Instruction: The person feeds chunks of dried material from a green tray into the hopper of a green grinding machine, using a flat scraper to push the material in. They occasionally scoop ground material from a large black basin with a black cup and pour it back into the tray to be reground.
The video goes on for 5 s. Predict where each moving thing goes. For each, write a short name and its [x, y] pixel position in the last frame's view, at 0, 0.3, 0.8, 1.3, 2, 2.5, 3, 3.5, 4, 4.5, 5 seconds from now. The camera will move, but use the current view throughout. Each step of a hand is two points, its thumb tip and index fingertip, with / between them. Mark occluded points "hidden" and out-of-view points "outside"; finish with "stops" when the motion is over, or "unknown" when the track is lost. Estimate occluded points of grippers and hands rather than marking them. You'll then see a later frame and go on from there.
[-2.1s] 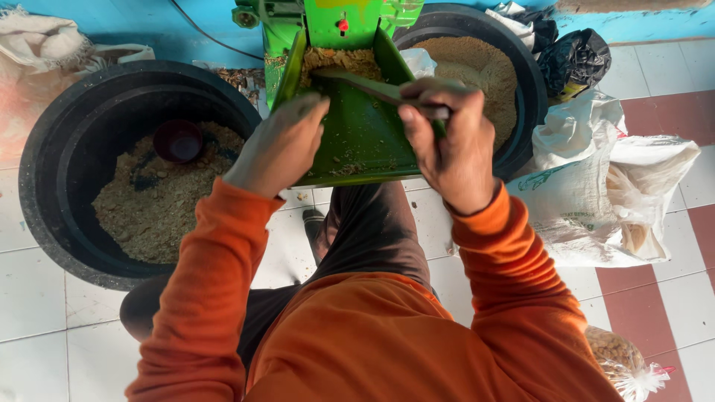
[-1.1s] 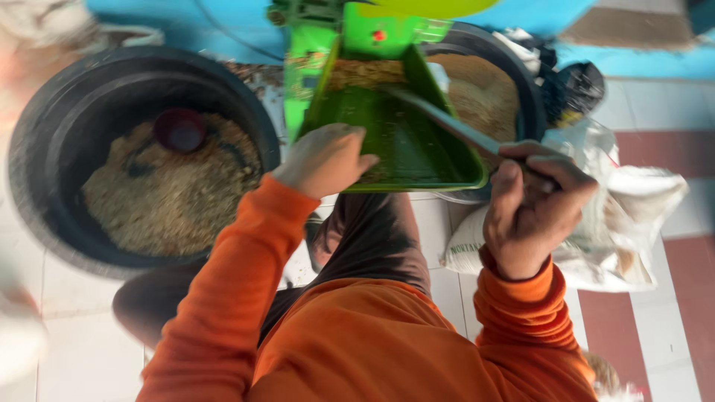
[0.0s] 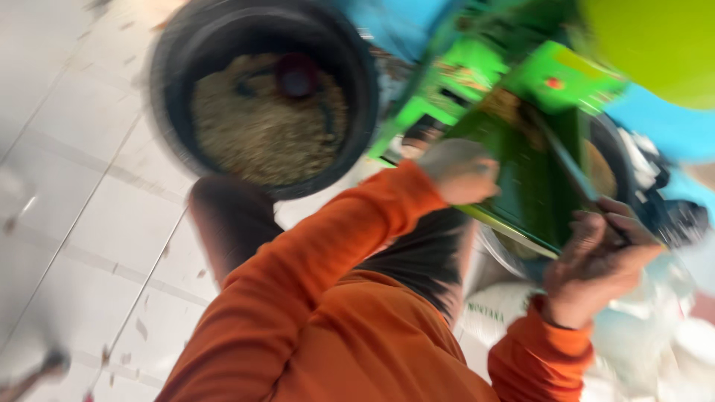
flat scraper: [572, 173] [563, 196] [563, 191] [566, 181] [553, 195] [560, 177] [566, 170] [568, 177] [567, 191] [564, 181] [569, 184]
left hand: [491, 197]/[474, 185] [484, 192]/[461, 182] [480, 188]/[460, 177] [477, 183]/[464, 178] [509, 152]/[509, 147] [501, 160]/[499, 159] [494, 164]/[491, 165] [490, 163]/[488, 165] [472, 180]/[464, 180] [481, 173]/[479, 172] [496, 164]/[498, 162]
right hand: [625, 237]/[624, 227] [598, 248]/[614, 255] [575, 239]/[596, 245] [572, 233]/[588, 235] [581, 241]/[577, 243] [581, 243]/[595, 222] [603, 228]/[611, 214] [593, 230]/[609, 225] [602, 245]/[621, 246] [585, 241]/[598, 238] [601, 254]/[614, 251]

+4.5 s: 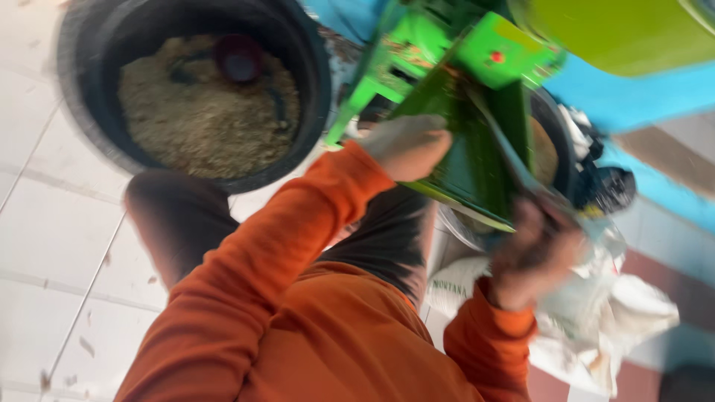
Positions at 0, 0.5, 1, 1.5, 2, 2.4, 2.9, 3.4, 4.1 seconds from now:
flat scraper: [508, 154] [513, 157] [512, 158] [506, 158] [505, 159] [494, 158] [489, 157] [502, 167] [497, 166]
left hand: [432, 152]/[430, 151] [446, 142]/[448, 140] [445, 139]/[445, 137] [450, 135]/[449, 135] [449, 136]/[446, 138] [450, 134]/[447, 134] [441, 131]/[440, 129] [452, 130]/[441, 133] [466, 121]/[458, 121]
right hand: [530, 211]/[541, 207] [545, 222]/[556, 218] [537, 215]/[553, 210] [531, 211]/[547, 204] [531, 213]/[546, 205] [524, 209]/[541, 202] [520, 211]/[539, 208] [524, 214]/[545, 209] [521, 208]/[538, 205]

